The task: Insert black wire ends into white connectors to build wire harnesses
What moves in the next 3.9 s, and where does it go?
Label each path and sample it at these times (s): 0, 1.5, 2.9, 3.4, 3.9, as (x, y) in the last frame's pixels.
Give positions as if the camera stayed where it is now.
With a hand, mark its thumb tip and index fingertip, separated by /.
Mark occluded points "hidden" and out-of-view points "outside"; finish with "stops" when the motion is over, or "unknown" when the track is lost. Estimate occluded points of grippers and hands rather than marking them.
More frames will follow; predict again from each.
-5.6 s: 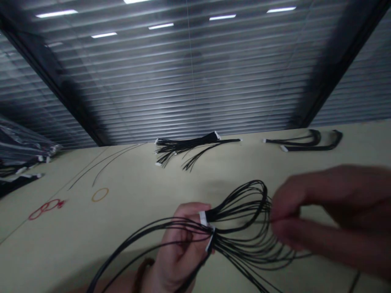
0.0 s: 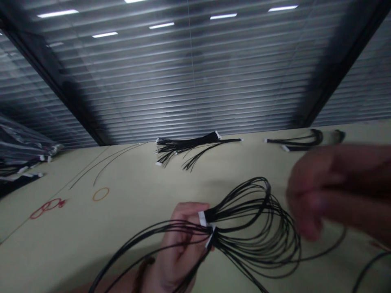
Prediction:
looped black wire harness with white connectors: (217, 228) (219, 243) (220, 238) (215, 225) (217, 232)
left hand: (211, 230)/(207, 211) (214, 249)/(210, 226) (220, 245)/(218, 223) (213, 217)/(210, 205) (213, 234)/(208, 215)

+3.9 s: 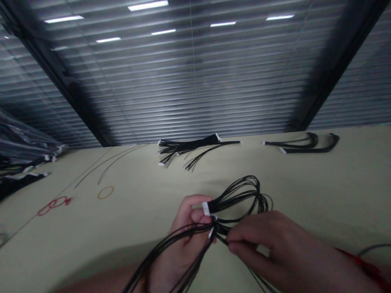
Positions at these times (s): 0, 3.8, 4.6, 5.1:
looped black wire harness with white connectors: (218, 220) (221, 223) (226, 233) (226, 231)
left hand: (214, 220)/(210, 205) (215, 227)/(213, 209) (216, 235)/(222, 218) (217, 236)/(221, 216)
right hand: (239, 241)/(234, 260) (261, 218)/(267, 223) (250, 229)/(239, 237) (247, 234)/(236, 245)

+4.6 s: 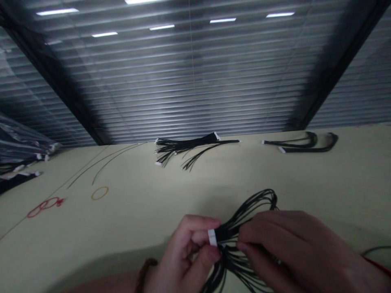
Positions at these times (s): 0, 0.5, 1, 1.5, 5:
looped black wire harness with white connectors: (225, 244) (225, 242) (226, 244) (216, 220) (210, 218)
left hand: (215, 245)/(221, 227) (215, 246)/(220, 225) (219, 249)/(223, 230) (208, 219)/(206, 206) (198, 216)/(194, 200)
right hand: (252, 242)/(240, 248) (250, 249)/(236, 257) (239, 247)/(231, 255) (260, 257)/(252, 268) (364, 123)/(308, 172)

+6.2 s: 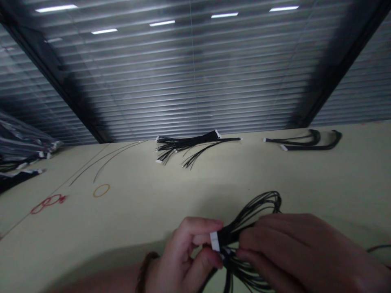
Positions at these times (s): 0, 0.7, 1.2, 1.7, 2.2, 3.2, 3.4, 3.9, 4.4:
looped black wire harness with white connectors: (226, 246) (230, 248) (270, 241) hidden hidden hidden hidden hidden hidden
black wire harness with white connector and loose ends: (209, 146) (209, 146) (209, 146) (209, 146) (209, 146) (280, 105) (330, 132) (340, 138) (327, 115)
left hand: (216, 250)/(223, 229) (221, 254)/(227, 234) (223, 235)/(232, 220) unknown
right hand: (266, 250)/(240, 251) (264, 260)/(249, 268) (298, 189)/(293, 224) unknown

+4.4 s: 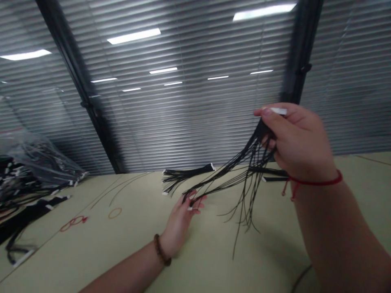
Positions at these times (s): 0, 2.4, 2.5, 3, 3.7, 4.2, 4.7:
black wire harness with white connector and loose ends: (247, 161) (240, 160) (241, 163) (249, 167) (238, 157) (236, 161) (230, 167)
left hand: (191, 195)/(198, 194) (210, 167)/(214, 173) (205, 163)/(208, 169) (190, 153)/(188, 149) (191, 153)/(186, 157) (178, 132)/(187, 157) (209, 177)/(209, 158)
right hand: (260, 105)/(255, 112) (254, 112)/(241, 117) (248, 115)/(238, 122) (230, 156)/(231, 149) (225, 142)/(228, 143) (220, 142)/(223, 150) (214, 147)/(216, 156)

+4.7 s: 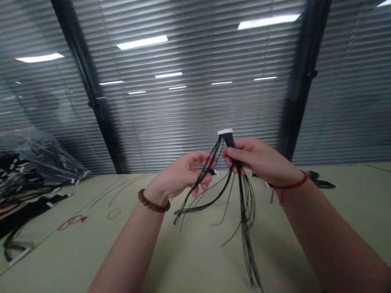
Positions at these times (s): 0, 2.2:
black wire harness with white connector and loose ends: (235, 171) (202, 183)
left hand: (216, 180)/(217, 160) (218, 164)/(212, 162)
right hand: (221, 149)/(223, 159) (210, 171)/(212, 174)

